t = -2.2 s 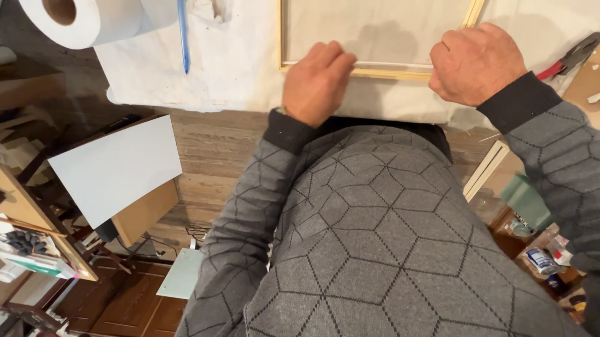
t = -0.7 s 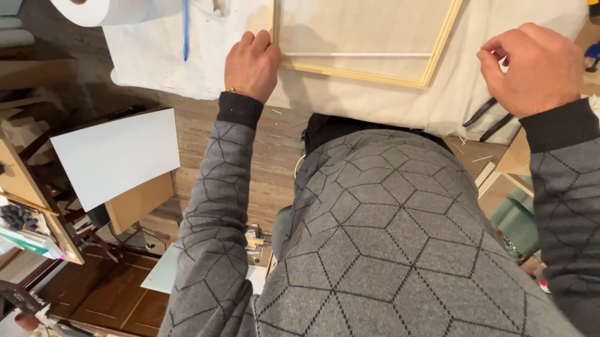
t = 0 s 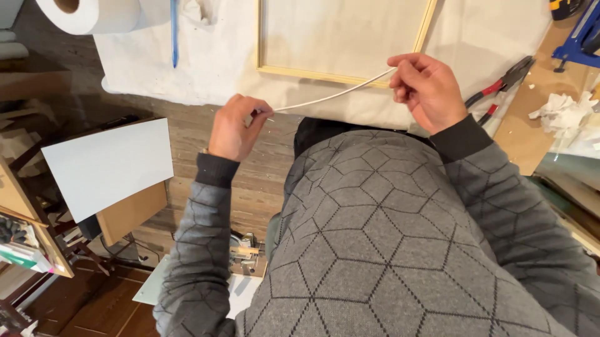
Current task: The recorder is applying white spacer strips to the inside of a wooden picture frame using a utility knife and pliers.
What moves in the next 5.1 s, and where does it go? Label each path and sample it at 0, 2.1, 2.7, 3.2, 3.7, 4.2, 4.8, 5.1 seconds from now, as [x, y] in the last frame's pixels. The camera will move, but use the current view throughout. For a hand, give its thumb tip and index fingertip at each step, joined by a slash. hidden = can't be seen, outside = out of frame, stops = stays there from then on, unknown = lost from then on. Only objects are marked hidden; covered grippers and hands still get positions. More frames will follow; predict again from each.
white spacer strip: [333, 96] [368, 127] [344, 119] [269, 170] [262, 155] [263, 153] stops
black and yellow utility knife: hidden hidden [431, 120] [398, 139] [390, 151] stops
left hand: [265, 114]/[266, 110] [356, 136]/[365, 127] [349, 121]/[358, 109] [355, 143]/[359, 129] [359, 155]/[360, 140] [363, 159]/[362, 145] stops

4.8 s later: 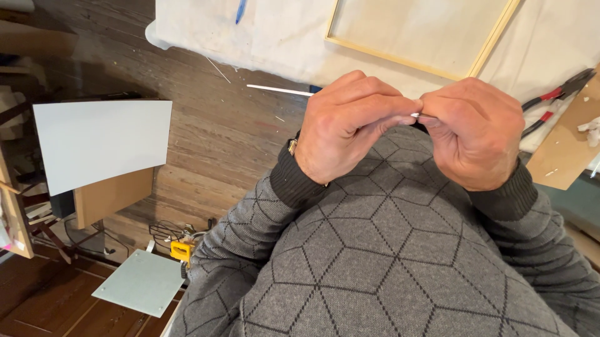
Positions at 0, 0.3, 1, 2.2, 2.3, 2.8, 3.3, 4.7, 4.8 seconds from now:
white spacer strip: [305, 94] [305, 93] [357, 92] [360, 100] [364, 98] [370, 98] [238, 76] [395, 62] [408, 66]
black and yellow utility knife: [433, 118] [433, 118] [433, 98] [417, 107] [420, 109] [436, 108] [435, 124] [507, 134] [513, 125]
left hand: [406, 120]/[414, 102] [406, 120]/[414, 99] [380, 91]/[389, 77] [386, 98]/[390, 83] [385, 99]/[392, 77] [391, 108]/[395, 73] [165, 35]/[172, 25] [390, 68]/[395, 48] [402, 74]/[408, 56]
right hand: [413, 106]/[424, 105] [411, 105]/[421, 102] [431, 91]/[424, 78] [409, 111]/[413, 101] [412, 113]/[415, 103] [400, 94]/[402, 91] [410, 121]/[413, 125] [478, 143]/[497, 127] [483, 137]/[494, 119]

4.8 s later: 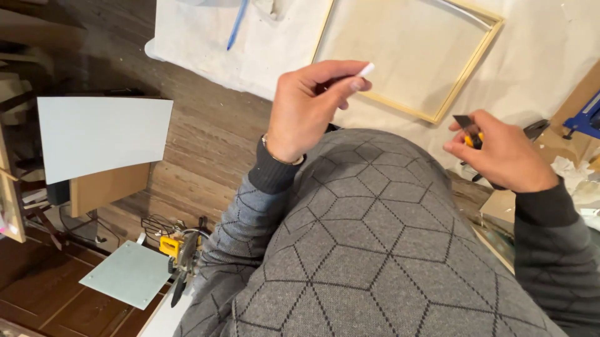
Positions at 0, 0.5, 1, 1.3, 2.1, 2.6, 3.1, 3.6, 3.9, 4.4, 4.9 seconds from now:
white spacer strip: [361, 73] [327, 115] [308, 130] [285, 132] [352, 96] [352, 96] [354, 94] [343, 109] [322, 144] [317, 155] [316, 158]
black and yellow utility knife: [474, 140] [436, 117] [478, 127] [456, 117] [420, 120] [419, 120] [417, 120] [409, 120] [407, 122] [404, 127] [414, 99]
left hand: [355, 80]/[362, 64] [384, 105]/[390, 90] [380, 100]/[379, 85] [381, 100]/[377, 86] [375, 100]/[384, 87] [379, 98]/[382, 91] [379, 96]/[380, 91] [365, 105]/[365, 99] [357, 117]/[355, 110] [348, 129]/[347, 122] [343, 133]/[340, 125]
right hand: [445, 150]/[459, 133] [414, 105]/[412, 103] [499, 91]/[477, 92] [456, 110]/[438, 110] [407, 132]/[424, 101] [406, 131]/[423, 101] [404, 133]/[422, 106] [402, 134]/[408, 104] [403, 138]/[404, 107] [398, 143]/[396, 114] [397, 126]/[403, 105]

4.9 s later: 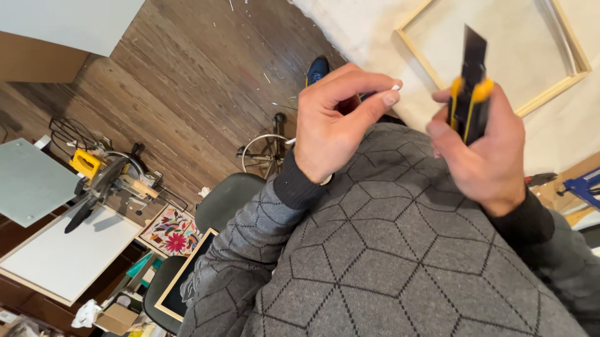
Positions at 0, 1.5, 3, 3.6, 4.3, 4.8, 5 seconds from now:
white spacer strip: [347, 112] [303, 61] [353, 51] [361, 47] [362, 45] [365, 87] [394, 75]
black and yellow utility knife: [470, 98] [455, 65] [467, 119] [469, 120] [468, 118] [460, 107] [463, 108]
left hand: [392, 98]/[396, 87] [299, 41]/outside [434, 109]/[446, 94] [437, 111]/[452, 93] [440, 112]/[454, 97] [429, 81]/[432, 75] [422, 76]/[423, 73]
right hand: [438, 118]/[452, 100] [409, 88]/[437, 69] [447, 104]/[457, 97] [448, 108]/[457, 97] [446, 104]/[458, 107] [446, 119]/[460, 99] [454, 112]/[480, 79]

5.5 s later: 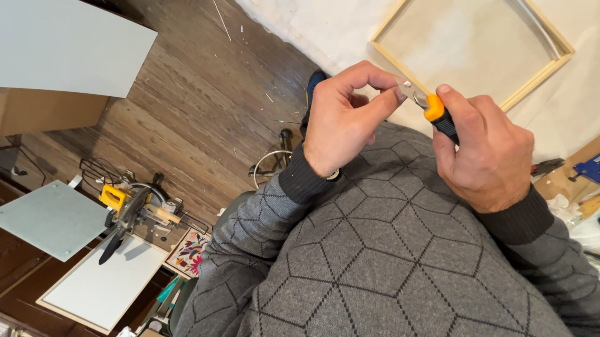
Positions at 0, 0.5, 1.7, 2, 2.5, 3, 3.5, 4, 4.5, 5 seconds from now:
white spacer strip: [377, 95] [375, 95] [330, 123] [330, 129] [346, 100] [352, 66] [405, 59] [471, 45] [439, 55] [431, 61]
black and yellow utility knife: [439, 113] [434, 115] [421, 120] [414, 121] [444, 81] outside outside stops
left hand: [398, 93]/[398, 90] [395, 95]/[399, 87] [378, 102]/[382, 96] [376, 106]/[379, 100] [367, 97]/[372, 84] [296, 42]/[293, 34] [319, 7]/[315, 7] outside [360, 12]/outside [372, 6]/[377, 5]
right hand: [439, 126]/[445, 84] [433, 131]/[438, 88] [423, 136]/[426, 92] [414, 135]/[417, 95] [434, 104]/[442, 82] [576, 98]/outside [469, 110]/[481, 91] [514, 102]/[517, 97] [493, 105]/[496, 99] [478, 113]/[480, 110]

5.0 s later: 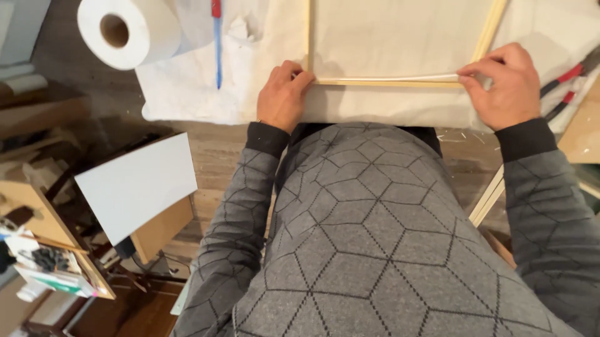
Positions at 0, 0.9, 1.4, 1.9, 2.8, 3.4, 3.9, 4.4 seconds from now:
wooden picture frame: [401, 30] [401, 30] [392, 23] [389, 18] [386, 9] [384, 7] outside outside
left hand: [309, 83]/[311, 79] [305, 82]/[306, 77] [337, 108]/[335, 105] [344, 87]/[331, 79] [320, 13]/outside [318, 42]/[309, 14] [314, 25]/[307, 6] outside/[302, 22]
right hand: [467, 80]/[467, 78] [461, 89]/[467, 85] [476, 4]/outside unknown

